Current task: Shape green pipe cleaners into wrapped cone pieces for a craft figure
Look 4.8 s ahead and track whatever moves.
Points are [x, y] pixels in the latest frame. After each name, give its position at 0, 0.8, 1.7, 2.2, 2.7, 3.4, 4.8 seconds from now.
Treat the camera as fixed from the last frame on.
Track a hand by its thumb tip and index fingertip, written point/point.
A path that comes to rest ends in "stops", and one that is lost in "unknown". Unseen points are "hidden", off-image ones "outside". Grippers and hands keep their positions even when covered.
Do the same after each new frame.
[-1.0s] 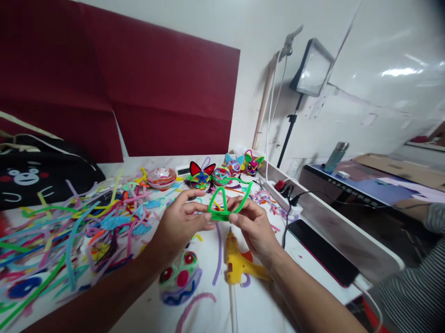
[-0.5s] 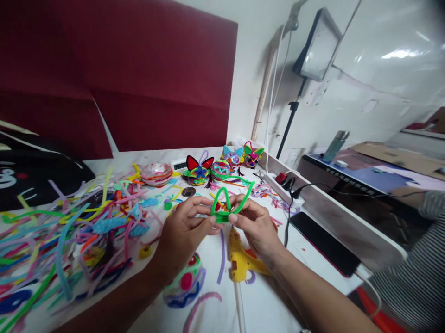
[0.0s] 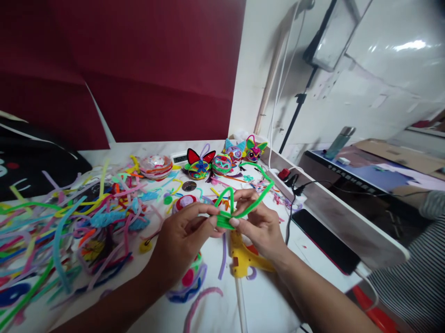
green pipe cleaner cone: [225, 216] [229, 221] [223, 224] [223, 225] [220, 222] [224, 215] [224, 216]
left hand: [219, 218]/[219, 216] [223, 225]/[226, 225] [216, 221]/[218, 227] [218, 221]/[218, 227] [215, 217]/[215, 225] [217, 218]/[223, 212] [221, 218]/[220, 212]
right hand: [231, 222]/[232, 218] [232, 222]/[230, 219] [238, 218]/[226, 211] [238, 219]/[229, 219] [239, 217]/[231, 211] [236, 218]/[229, 215] [232, 221]/[227, 222]

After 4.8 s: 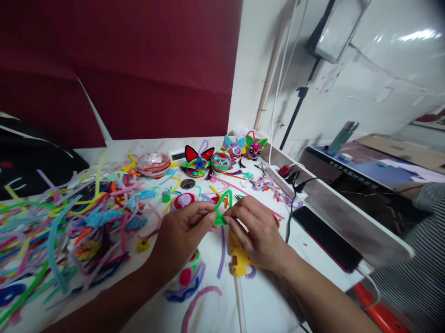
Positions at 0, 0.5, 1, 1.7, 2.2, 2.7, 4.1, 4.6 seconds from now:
green pipe cleaner cone: [221, 216] [218, 213] [217, 211] [218, 212] [220, 214] [224, 223] [222, 225] [223, 221]
left hand: [218, 217]/[217, 211] [212, 211]/[210, 207] [211, 209]/[208, 206] [212, 208]/[208, 206] [214, 210]/[211, 208] [221, 219]/[219, 216] [218, 218]/[216, 214] [214, 218]/[213, 213]
right hand: [229, 220]/[225, 221] [231, 218]/[228, 212] [231, 214]/[228, 213] [228, 213]/[227, 216] [231, 215]/[229, 217] [234, 226]/[234, 228] [230, 225]/[233, 213] [233, 221]/[230, 217]

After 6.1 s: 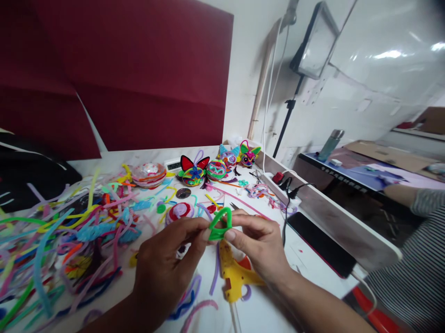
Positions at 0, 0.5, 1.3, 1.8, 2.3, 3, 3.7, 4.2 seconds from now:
green pipe cleaner cone: [219, 229] [218, 227] [214, 221] [218, 232] [214, 220] stops
left hand: [207, 235]/[210, 230] [207, 232]/[210, 227] [207, 218]/[205, 215] [214, 228]/[215, 226] [205, 218]/[203, 214] [208, 225]/[208, 219] [210, 223]/[207, 214] [207, 222]/[207, 215]
right hand: [225, 236]/[227, 221] [225, 232]/[225, 223] [225, 222]/[221, 205] [225, 218]/[218, 217] [226, 216]/[221, 201] [220, 229]/[215, 228] [221, 228]/[219, 224] [221, 226]/[220, 226]

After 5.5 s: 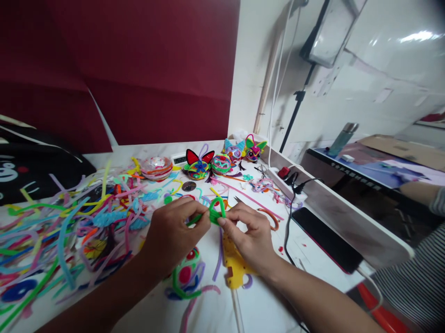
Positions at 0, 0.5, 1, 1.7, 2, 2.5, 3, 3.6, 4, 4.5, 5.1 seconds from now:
green pipe cleaner cone: [216, 215] [222, 207] [221, 209] [221, 209] [221, 210] [222, 210] [223, 209] [221, 207] [221, 209] [224, 211] [227, 210]
left hand: [205, 212]/[205, 220] [215, 207]/[210, 217] [211, 202]/[215, 200] [217, 205]/[219, 206] [219, 205]/[219, 205] [221, 203]/[219, 207] [221, 203]/[219, 206] [220, 203]/[217, 203] [222, 205]/[218, 204] [224, 206]/[220, 209] [224, 205]/[227, 209]
right hand: [221, 220]/[217, 223] [227, 215]/[221, 219] [226, 210]/[225, 214] [225, 210]/[226, 215] [225, 211]/[225, 216] [225, 212]/[226, 216] [224, 211]/[227, 216] [230, 208]/[227, 205] [229, 212]/[225, 213] [230, 210]/[231, 213] [233, 207]/[234, 212]

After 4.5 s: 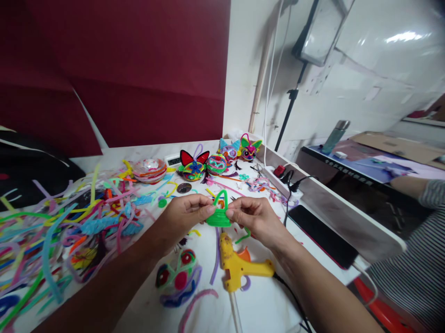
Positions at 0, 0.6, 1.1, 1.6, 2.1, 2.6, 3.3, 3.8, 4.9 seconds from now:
green pipe cleaner cone: [219, 214] [222, 212] [223, 211] [223, 212] [221, 210] [220, 212] [219, 210] [219, 211] [225, 228]
left hand: [219, 208]/[215, 211] [219, 207]/[222, 211] [222, 214]/[219, 205] [223, 210]/[220, 204] [219, 208]/[216, 207] [219, 208]/[215, 211] [217, 208]/[213, 211] [217, 207]/[213, 208] [228, 220]/[223, 232]
right hand: [225, 212]/[227, 214] [229, 209]/[230, 214] [229, 213]/[230, 214] [229, 213]/[231, 214] [229, 214]/[230, 214] [228, 214]/[230, 216] [229, 214]/[229, 210] [228, 214]/[228, 210] [231, 228]/[231, 227]

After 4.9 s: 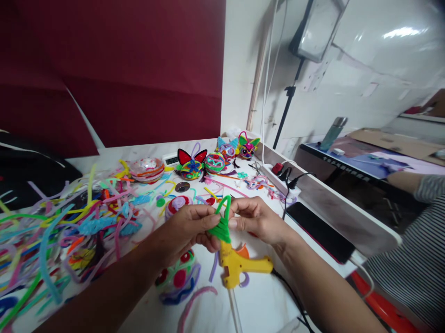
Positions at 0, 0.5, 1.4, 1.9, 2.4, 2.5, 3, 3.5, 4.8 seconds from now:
green pipe cleaner cone: [222, 226] [217, 215] [218, 208] [219, 208] [220, 209] [220, 209] [220, 208] [217, 208] [216, 212]
left hand: [225, 218]/[220, 230] [217, 210]/[218, 217] [212, 210]/[216, 210] [214, 210]/[216, 213] [215, 209]/[217, 213] [216, 209]/[216, 215] [218, 209]/[210, 204] [202, 207]/[206, 199] [208, 208]/[206, 219]
right hand: [228, 226]/[228, 225] [224, 212]/[229, 211] [227, 211]/[222, 208] [223, 213]/[221, 210] [225, 211]/[222, 210] [225, 211]/[222, 210] [226, 211]/[223, 210] [226, 212]/[224, 210] [224, 214]/[223, 217]

